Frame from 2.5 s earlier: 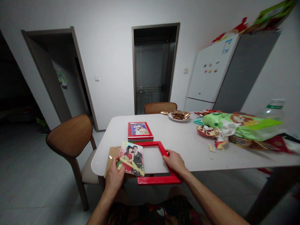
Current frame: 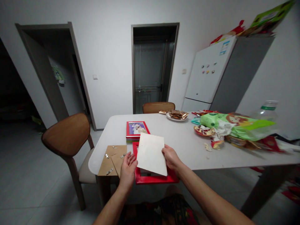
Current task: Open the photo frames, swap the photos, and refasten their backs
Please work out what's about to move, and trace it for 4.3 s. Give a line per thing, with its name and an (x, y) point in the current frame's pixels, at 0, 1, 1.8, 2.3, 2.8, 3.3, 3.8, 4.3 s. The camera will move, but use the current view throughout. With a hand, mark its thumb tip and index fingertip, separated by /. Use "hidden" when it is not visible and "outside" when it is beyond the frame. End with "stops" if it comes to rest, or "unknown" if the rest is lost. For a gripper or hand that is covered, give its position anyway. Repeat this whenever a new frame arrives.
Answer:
red photo frame: (154, 164) (151, 161) (149, 161) (152, 159) (152, 159) (152, 159) (148, 159) (148, 159)
photo of couple in red dress and dark suit: (151, 154) (151, 157) (148, 160) (150, 155) (150, 155) hidden hidden hidden
brown frame backing board: (114, 161) (114, 161) (114, 161) (114, 158) (137, 157) (150, 158) stops
left hand: (137, 160)/(133, 152) (148, 185)/(148, 173) (144, 184)/(145, 173) (111, 174)/(110, 166) (136, 172)/(134, 162) (149, 171)/(149, 169) (149, 184)/(145, 172) (149, 183)/(145, 172)
right hand: (160, 153)/(155, 143) (157, 150)/(155, 150) (152, 153)/(152, 148) (117, 174)/(121, 164) (149, 170)/(144, 158) (164, 170)/(158, 161) (158, 160)/(154, 155) (155, 156)/(156, 159)

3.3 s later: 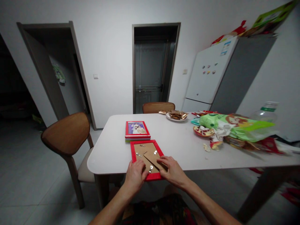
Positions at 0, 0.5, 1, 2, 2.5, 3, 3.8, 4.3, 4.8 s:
left hand: (147, 171)/(147, 168) (147, 183)/(144, 171) (147, 183)/(144, 172) (145, 181)/(142, 173) (141, 183)/(142, 166) (142, 184)/(141, 170) (144, 184)/(141, 171) (157, 172)/(161, 170) (158, 169)/(163, 159)
right hand: (162, 170)/(157, 161) (156, 160)/(152, 155) (154, 156)/(154, 158) (150, 180)/(145, 173) (138, 157)/(135, 156) (141, 151)/(138, 148) (142, 143)/(143, 144) (161, 146)/(159, 147) (165, 151)/(162, 153)

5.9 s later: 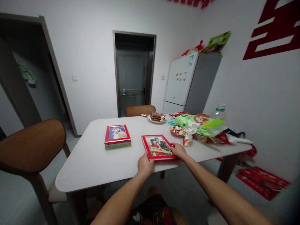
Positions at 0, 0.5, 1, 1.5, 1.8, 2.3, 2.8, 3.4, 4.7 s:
red photo frame with purple wedding photo: (118, 133) (118, 133) (117, 137) (124, 151) (125, 160) (124, 166) (124, 168) (123, 169) (122, 168)
brown frame backing board: hidden hidden hidden hidden (125, 158) (124, 166) (124, 167) (124, 167) (121, 167)
left hand: (152, 159)/(151, 155) (124, 149)/(121, 146) (109, 144)/(109, 144) (115, 149)/(113, 148) (133, 175)/(134, 163) (127, 182)/(128, 169) (112, 174)/(110, 162) (109, 173)/(109, 161) (109, 174)/(110, 162)
right hand: (170, 147)/(169, 144) (132, 144)/(131, 138) (117, 148)/(116, 145) (127, 139)/(127, 135) (136, 145)/(136, 139) (136, 163)/(133, 156) (135, 163)/(134, 159) (131, 159)/(130, 156) (127, 179)/(119, 175)

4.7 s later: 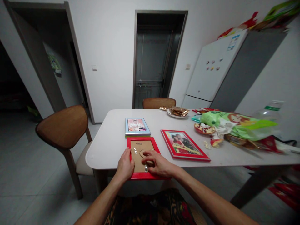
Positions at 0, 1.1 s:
brown frame backing board: (144, 156) (135, 148)
left hand: (131, 160)/(132, 149) (124, 148)/(124, 143)
right hand: (150, 168)/(142, 163) (139, 151)/(137, 144)

